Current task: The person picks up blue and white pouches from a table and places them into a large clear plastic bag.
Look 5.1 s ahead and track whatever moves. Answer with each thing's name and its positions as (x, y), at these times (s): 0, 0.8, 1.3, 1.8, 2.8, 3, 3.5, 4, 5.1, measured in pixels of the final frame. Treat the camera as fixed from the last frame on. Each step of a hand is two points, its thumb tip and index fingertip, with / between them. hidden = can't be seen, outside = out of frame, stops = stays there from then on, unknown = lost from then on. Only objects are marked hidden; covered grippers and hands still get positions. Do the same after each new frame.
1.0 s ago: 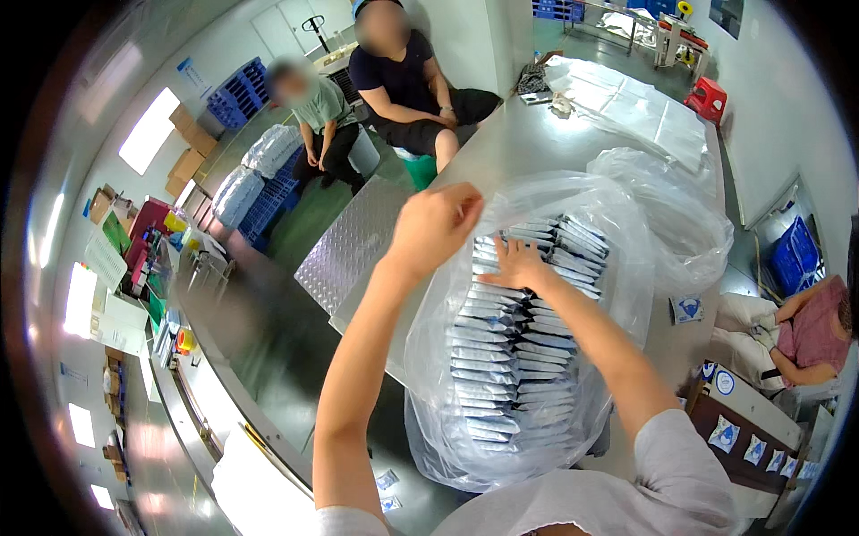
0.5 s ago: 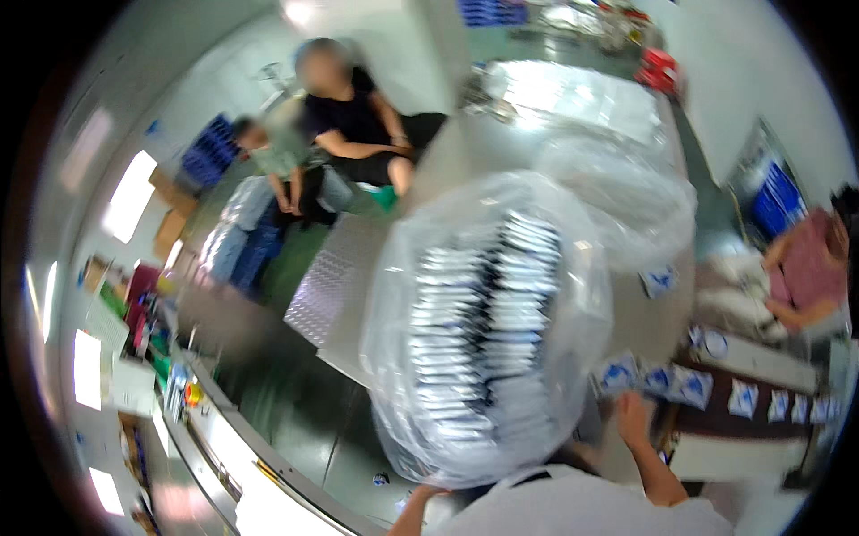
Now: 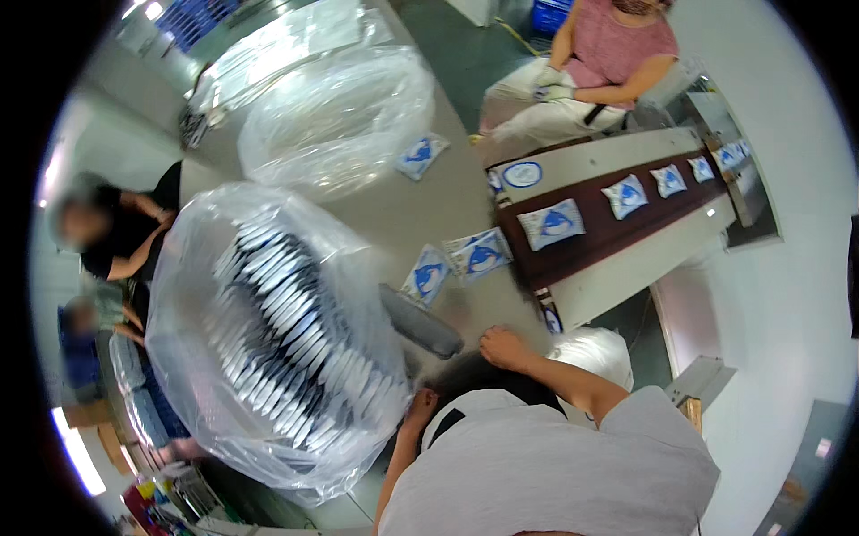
bunch of blue and white pouches: (479, 255) (479, 255) (479, 253) (480, 307) (211, 272) (209, 269) hidden hidden hidden
left hand: (436, 395)/(432, 395) (426, 397)/(425, 399) (427, 409)/(425, 409) (265, 485)/(268, 482) (150, 349)/(140, 331) (251, 445)/(251, 443) (418, 418)/(421, 420) (450, 363)/(442, 336) (467, 274)/(471, 273)
right hand: (480, 352)/(486, 346) (620, 207)/(613, 191) (498, 260)/(480, 242) (508, 326)/(496, 282) (239, 269)/(217, 254) (355, 255)/(352, 257) (494, 342)/(495, 340) (503, 301)/(506, 301) (480, 252)/(480, 230)

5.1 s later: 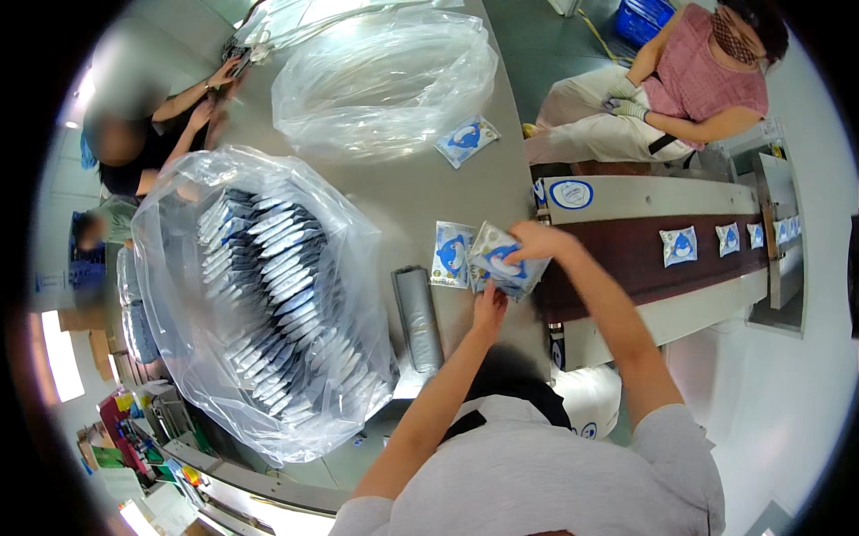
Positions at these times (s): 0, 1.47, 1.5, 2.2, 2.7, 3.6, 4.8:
bunch of blue and white pouches: (506, 261) (314, 409) (319, 409) hidden hidden hidden hidden
bunch of blue and white pouches: hidden hidden hidden (522, 266) (522, 266) (446, 257) (296, 355)
left hand: (491, 282)/(495, 280) (421, 439)/(419, 435) (423, 439)/(421, 435) (397, 438)/(393, 426) (509, 393)/(510, 383) (455, 373)/(450, 340) (301, 374)/(279, 356)
right hand: (511, 267)/(517, 241) (386, 397)/(330, 372) (387, 401)/(333, 375) (424, 357)/(421, 353) (652, 257)/(649, 234) (441, 264)/(450, 254) (328, 383)/(301, 352)

